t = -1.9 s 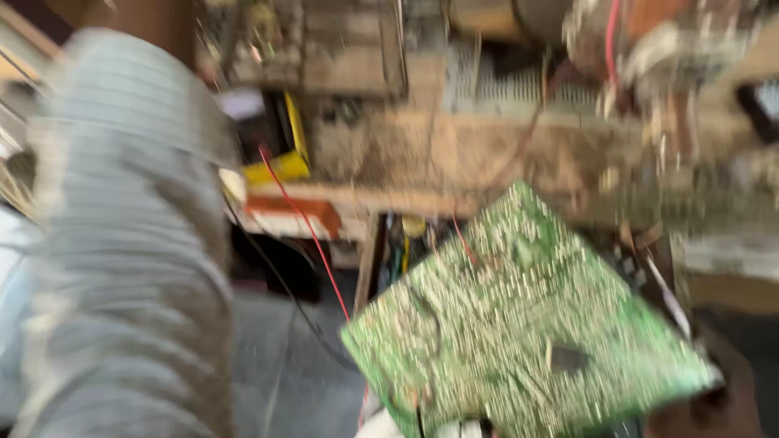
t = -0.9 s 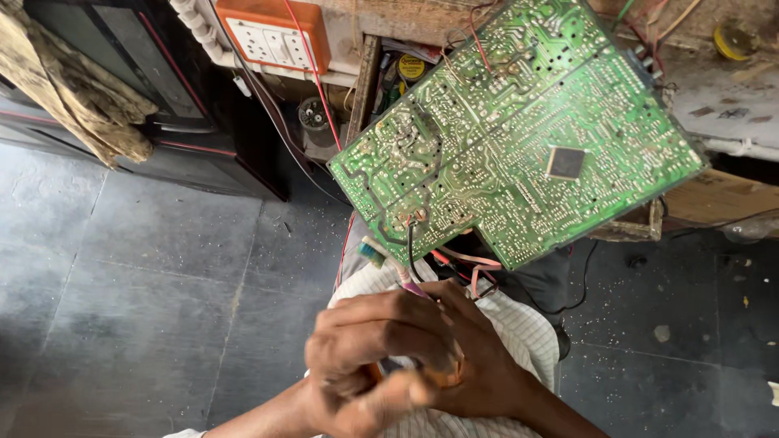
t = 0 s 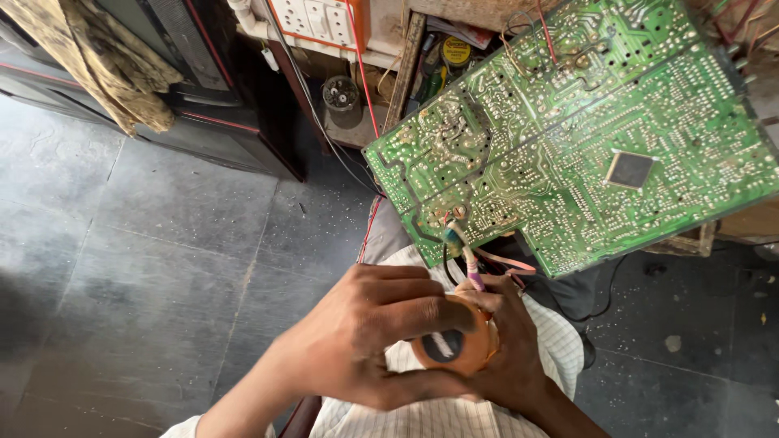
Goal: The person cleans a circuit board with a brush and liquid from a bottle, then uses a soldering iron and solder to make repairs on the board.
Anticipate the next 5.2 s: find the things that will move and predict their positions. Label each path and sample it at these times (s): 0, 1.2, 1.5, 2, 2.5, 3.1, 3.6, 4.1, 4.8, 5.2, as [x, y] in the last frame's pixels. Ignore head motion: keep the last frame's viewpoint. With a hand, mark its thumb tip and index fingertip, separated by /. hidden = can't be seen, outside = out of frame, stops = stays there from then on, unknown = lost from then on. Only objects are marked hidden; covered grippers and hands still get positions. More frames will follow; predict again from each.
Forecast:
amber plastic bottle: [463, 337] [463, 327] [472, 318] [410, 278] [407, 282] [410, 288] [413, 278] [417, 287] [422, 295] [434, 300]
dark bottle cap: [442, 344] [380, 295] hidden hidden hidden hidden hidden hidden hidden hidden
purple and white toothbrush: [473, 275] [485, 271] [489, 264] [536, 294] [563, 290] [508, 294] [550, 291] [608, 256] [629, 272] [553, 276]
left hand: [456, 391]/[448, 327] [414, 327]/[399, 265] [495, 385]/[468, 274] [425, 316]/[418, 238] [409, 316]/[425, 237] [407, 330]/[437, 251] [411, 313]/[429, 237] [426, 320]/[429, 247] [431, 325]/[430, 250] [439, 334]/[440, 246]
right hand: [427, 356]/[463, 297] [435, 350]/[470, 292] [440, 349]/[472, 286] [556, 312]/[564, 281] [624, 320]/[593, 301] [533, 316]/[527, 310] [582, 303]/[580, 287] [618, 292]/[616, 278] [660, 308]/[666, 291] [562, 308]/[561, 295]

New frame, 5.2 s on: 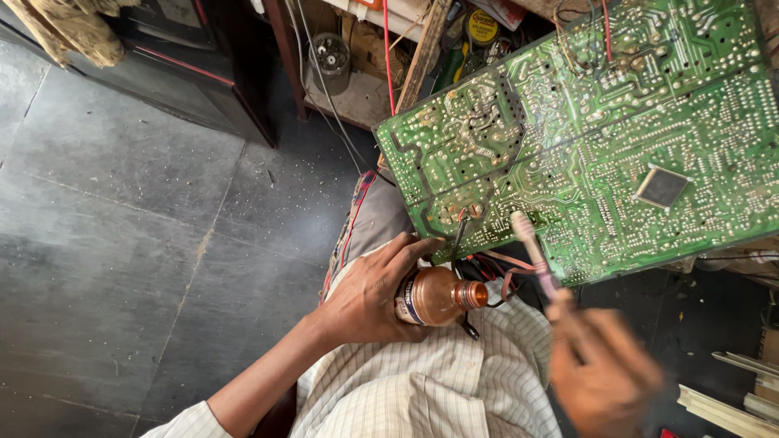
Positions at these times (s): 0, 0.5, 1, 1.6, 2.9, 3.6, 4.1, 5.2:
purple and white toothbrush: [547, 280] [543, 285] [551, 275] [556, 255] [588, 279] [506, 299] [571, 339] [513, 330]
left hand: [427, 331]/[438, 240] [430, 331]/[436, 240] [433, 329]/[438, 245] [430, 329]/[439, 245] [432, 327]/[440, 244] [439, 328]/[442, 242] [412, 329]/[429, 253] [407, 334]/[457, 269]
right hand: [551, 312]/[554, 300] [549, 313]/[553, 298] [549, 307]/[554, 298] [539, 289]/[542, 288] [590, 314]/[595, 321] [540, 306]/[541, 300] [589, 352]/[595, 328] [530, 355]/[527, 332]

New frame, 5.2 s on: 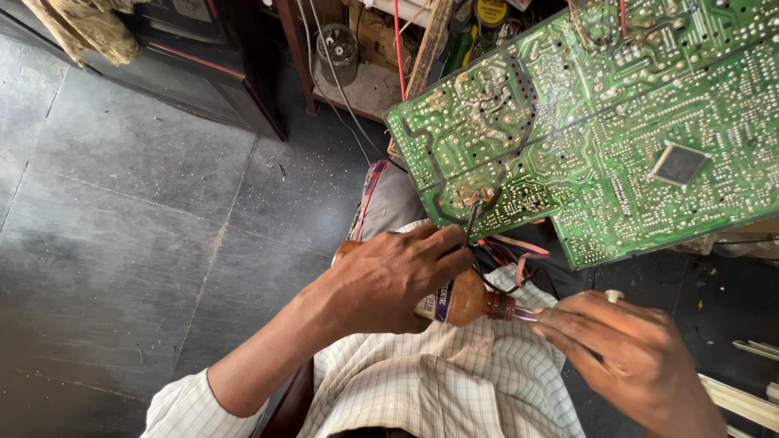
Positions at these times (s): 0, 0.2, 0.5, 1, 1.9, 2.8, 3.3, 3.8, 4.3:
amber plastic bottle: [441, 294] [443, 295] [441, 292] [437, 293] [420, 283] stops
purple and white toothbrush: [526, 314] [530, 312] [531, 311] [524, 310] [611, 260] [528, 281] [533, 275] [553, 271] [536, 258]
left hand: [420, 319]/[469, 254] [420, 318]/[470, 254] [417, 316]/[469, 253] [411, 316]/[464, 253] [414, 315]/[438, 248] stops
right hand: [543, 339]/[540, 315] [552, 334]/[554, 317] [556, 331]/[564, 315] [543, 332]/[549, 315] [598, 276]/[607, 268] [557, 292]/[564, 284] [556, 285]/[564, 278] [565, 289]/[572, 286] [550, 275]/[559, 271]

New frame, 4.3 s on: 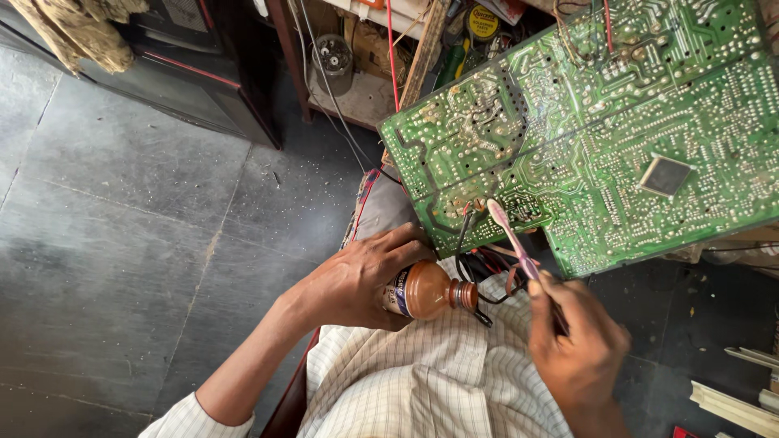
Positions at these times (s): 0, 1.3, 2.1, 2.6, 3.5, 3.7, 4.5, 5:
purple and white toothbrush: [529, 266] [514, 282] [507, 273] [539, 272] [551, 253] [523, 278] [510, 280] [555, 274]
right hand: [543, 284]/[552, 280] [545, 302]/[547, 277] [539, 293]/[541, 267] [559, 296]/[563, 276] [557, 284]/[562, 264] [547, 295]/[549, 274] [528, 316]/[529, 303] [551, 309]/[556, 291]

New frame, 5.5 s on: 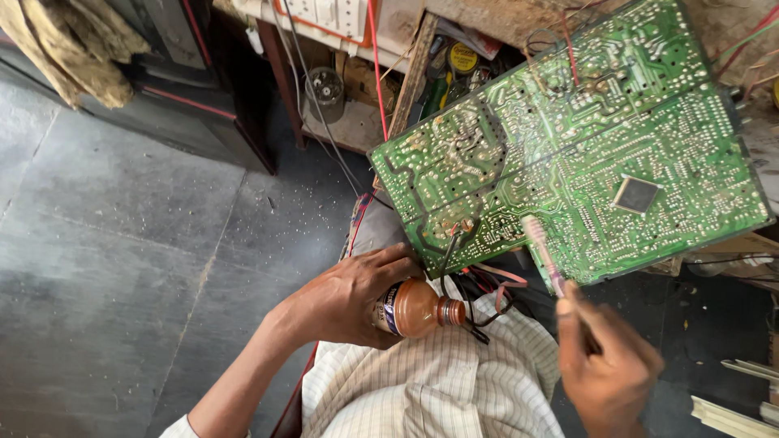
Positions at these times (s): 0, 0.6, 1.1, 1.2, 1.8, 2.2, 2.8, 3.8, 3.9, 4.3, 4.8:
amber plastic bottle: [403, 308] [403, 308] [403, 310] [403, 310] [401, 309] [402, 309] [401, 309] [394, 319] [392, 323] [384, 340] [476, 355]
purple and white toothbrush: [557, 280] [554, 286] [557, 285] [538, 289] [502, 303] [556, 282] [573, 278] [547, 283] [489, 316] [746, 279] [718, 278]
left hand: [397, 342]/[426, 273] [397, 342]/[427, 275] [398, 343]/[428, 277] [398, 343]/[429, 277] [395, 342]/[426, 275] [397, 344]/[428, 275] [392, 343]/[426, 275] [385, 353]/[418, 285] [384, 357]/[417, 289] [383, 377]/[415, 307] [489, 390]/[510, 337]
right hand: [545, 318]/[549, 302] [556, 311]/[557, 302] [563, 319]/[566, 302] [548, 324]/[551, 316] [535, 329]/[536, 310] [558, 318]/[559, 290] [560, 317]/[563, 295] [539, 318]/[540, 292] [528, 336]/[526, 311] [725, 311]/[731, 302] [635, 246]/[641, 236]

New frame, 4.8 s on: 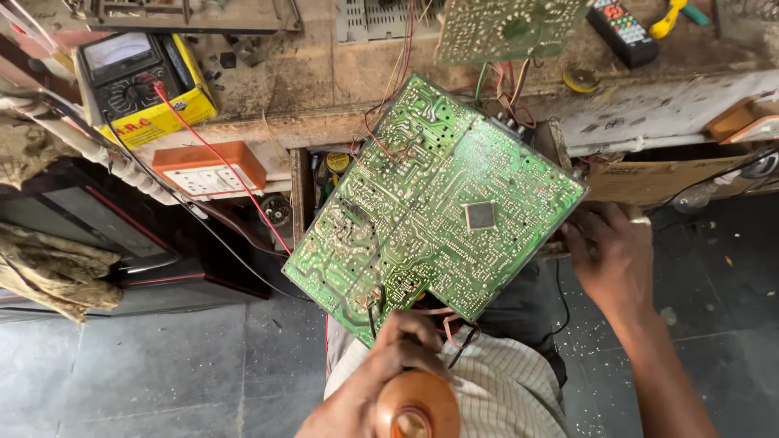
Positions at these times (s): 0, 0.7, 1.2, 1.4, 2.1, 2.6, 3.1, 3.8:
amber plastic bottle: [416, 409] [602, 400] [605, 377] [604, 373] [604, 373] [615, 379] [579, 379] [547, 385]
dark bottle cap: hidden hidden [698, 314] [738, 340] [725, 334] hidden hidden [591, 375]
purple and white toothbrush: [624, 236] [591, 249] stops
left hand: outside/[440, 378] outside/[613, 353] outside/[602, 344] [615, 436]/[602, 343] [614, 435]/[600, 337] outside/[613, 339] [576, 411]/[586, 352] [562, 432]/[550, 351]
right hand: [569, 232]/[568, 221] [621, 380]/[560, 367] [667, 313]/[644, 278] [663, 312]/[654, 277] [655, 317]/[647, 280] [664, 329]/[657, 292] [616, 342]/[616, 304] [595, 416]/[579, 344]

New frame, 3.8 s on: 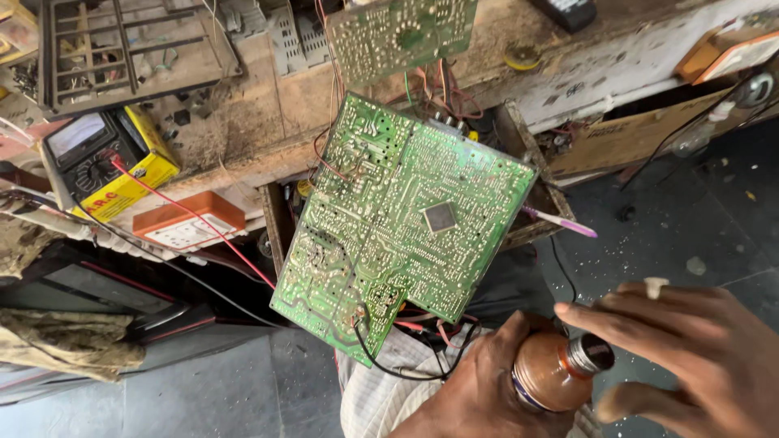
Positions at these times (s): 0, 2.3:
left hand: [572, 417]/[548, 335] [255, 299]/[254, 269]
right hand: [610, 393]/[582, 321] [522, 388]/[495, 365]

